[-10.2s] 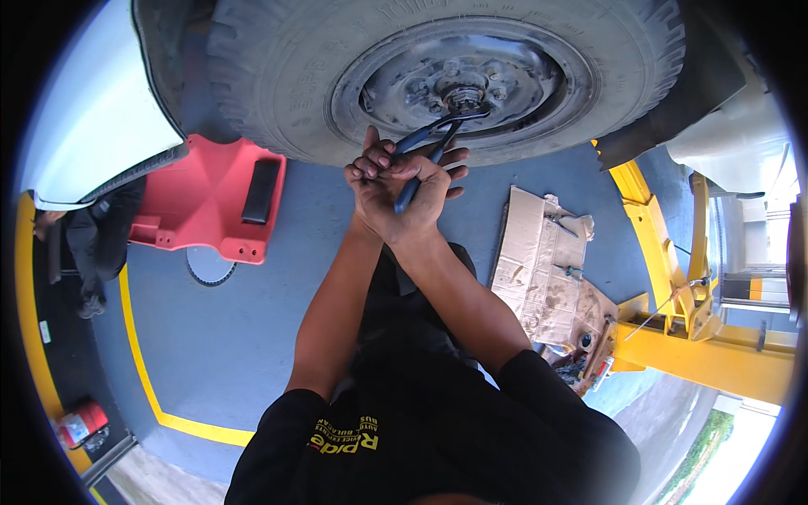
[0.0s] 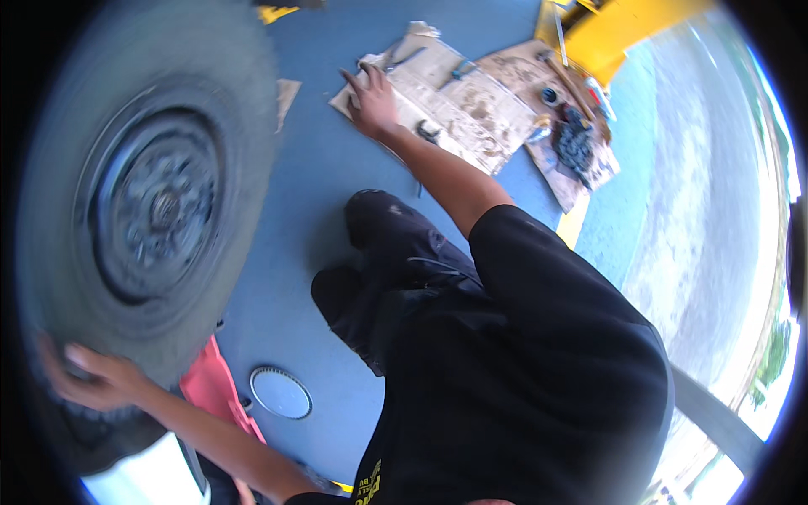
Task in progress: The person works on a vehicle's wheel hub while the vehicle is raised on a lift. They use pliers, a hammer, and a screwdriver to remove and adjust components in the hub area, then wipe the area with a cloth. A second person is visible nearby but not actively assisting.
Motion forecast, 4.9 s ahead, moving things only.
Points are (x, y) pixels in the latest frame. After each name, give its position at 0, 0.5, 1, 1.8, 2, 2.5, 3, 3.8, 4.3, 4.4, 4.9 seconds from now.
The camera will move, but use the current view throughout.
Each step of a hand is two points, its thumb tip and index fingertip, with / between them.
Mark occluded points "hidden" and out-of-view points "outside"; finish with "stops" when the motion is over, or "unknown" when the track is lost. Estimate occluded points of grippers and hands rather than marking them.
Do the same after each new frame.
light creased cardboard sheet: (448, 101) (448, 101) (448, 101) (448, 101) (448, 101) (448, 101) (448, 101) (454, 111) (410, 128) (409, 134) (411, 124)
teal and black cloth: hidden hidden hidden hidden hidden (299, 251) (299, 248) (315, 257) (309, 263) (311, 261) (314, 253)
right hand: (357, 97)/(354, 71) (493, 177)/(491, 155) (419, 176)/(407, 155) (431, 164)/(424, 139) (387, 143)/(381, 118) (336, 264)/(318, 259) (327, 267)/(323, 263) (508, 144)/(512, 153) (431, 195)/(434, 197) (429, 205)/(433, 205) (458, 183)/(460, 188)

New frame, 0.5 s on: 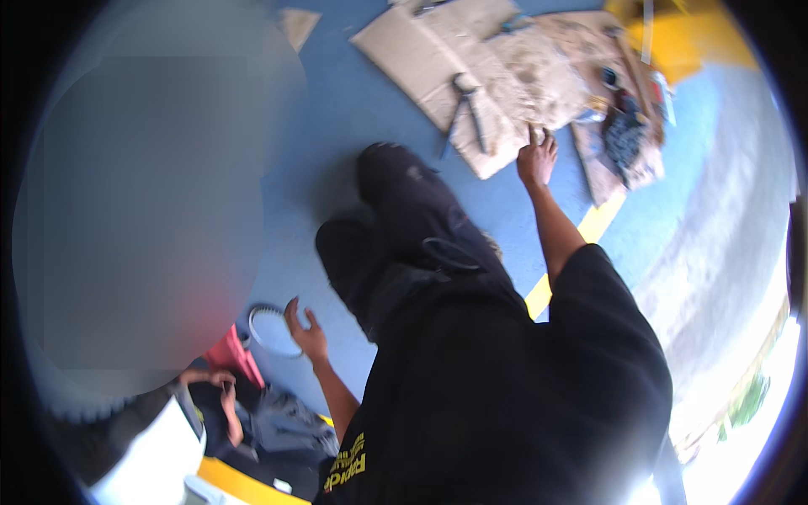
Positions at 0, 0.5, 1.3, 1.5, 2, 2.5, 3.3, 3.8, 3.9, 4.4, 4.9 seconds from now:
light creased cardboard sheet: (461, 82) (461, 82) (461, 82) (461, 82) (461, 82) (461, 82) (495, 58) (441, 70) (440, 77) (444, 66) (461, 72)
teal and black cloth: hidden hidden hidden hidden (298, 210) (298, 208) (318, 211) (312, 216) (314, 213) (317, 205) (322, 189)
left hand: (307, 309)/(297, 299) (369, 352)/(359, 347) (374, 171)/(370, 155) (388, 176)/(378, 167) (294, 212)/(300, 187) (286, 215)/(294, 193) (285, 217)/(299, 197) (283, 224)/(292, 208) (287, 219)/(296, 203) (294, 207)/(303, 192) (298, 195)/(308, 176)
right hand: (527, 147)/(530, 122) (445, 128)/(434, 103) (460, 121)/(456, 92) (409, 97)/(406, 67) (338, 225)/(320, 217) (328, 229)/(324, 223) (551, 112)/(553, 121) (456, 148)/(458, 150) (451, 159)/(456, 159) (488, 142)/(489, 146) (514, 162)/(513, 148)

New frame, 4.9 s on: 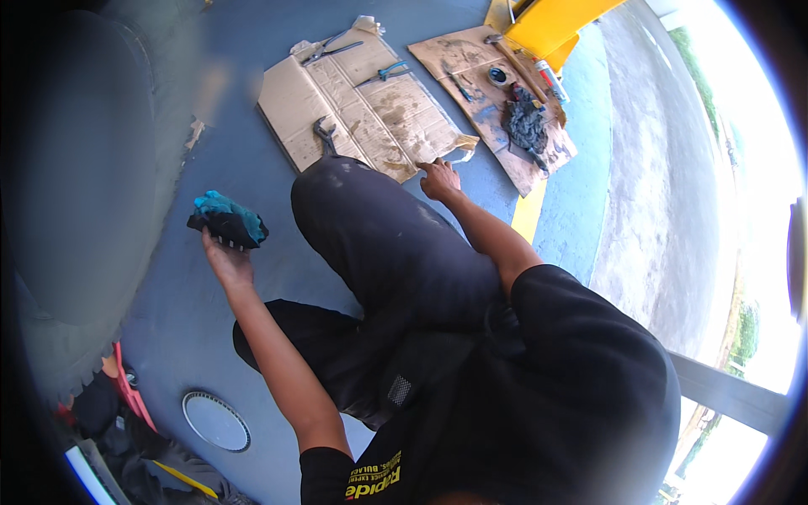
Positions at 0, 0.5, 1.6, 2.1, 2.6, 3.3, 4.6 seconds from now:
light creased cardboard sheet: (360, 107) (337, 88) stops
teal and black cloth: (229, 218) (271, 163) (354, 161) stops
dark greasy rag: (525, 124) (525, 124) (523, 110) (570, 130) (578, 112) (567, 88) (542, 128)
white and blue toothbrush: (460, 86) (460, 86) (460, 86) (471, 79) (566, 71) hidden (546, 70)
left hand: (204, 225)/(216, 213) (248, 169)/(260, 163) (441, 82)/(450, 79) (458, 76)/(457, 72) (568, 72)/(565, 83) (551, 86)/(544, 82) (533, 71)/(524, 65)
right hand: (426, 178)/(422, 166) (489, 140)/(486, 138) (512, 130)/(514, 126) (569, 143)/(565, 135) (580, 122)/(573, 110) (566, 81)/(559, 83) (545, 130)/(548, 124)

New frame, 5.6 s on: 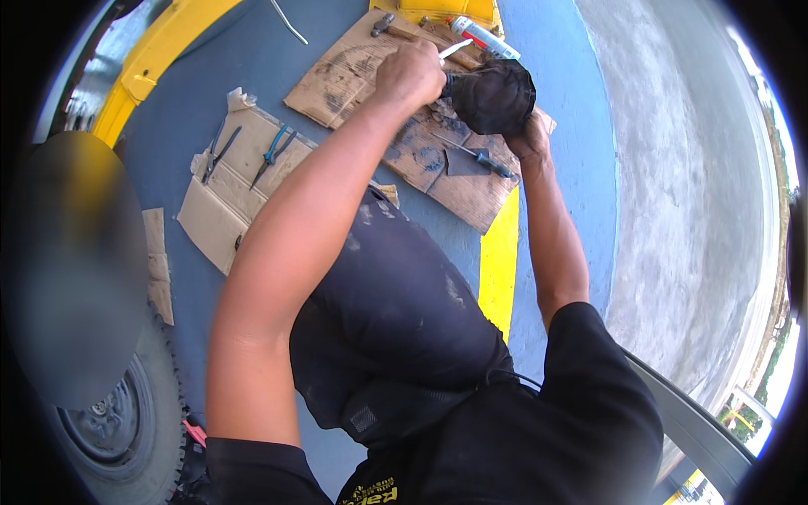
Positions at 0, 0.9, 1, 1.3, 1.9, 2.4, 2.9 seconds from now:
dark greasy rag: (492, 96) (514, 61) (510, 65) (464, 61) (490, 131) stops
white and blue toothbrush: (452, 49) (471, 49) (469, 50) (390, 78) (245, 169) (162, 257) (106, 350)
left hand: (440, 69)/(427, 65) (455, 60)/(450, 72) (449, 58)/(445, 71) (440, 66)/(429, 68) (380, 86)/(366, 77) (139, 244)/(150, 242) (90, 340)/(95, 326)
right hand: (519, 97)/(506, 86) (537, 48)/(524, 45) (534, 50)/(519, 48) (483, 44)/(475, 49) (466, 60)/(467, 39) (458, 51)/(467, 42) (446, 47)/(463, 46)

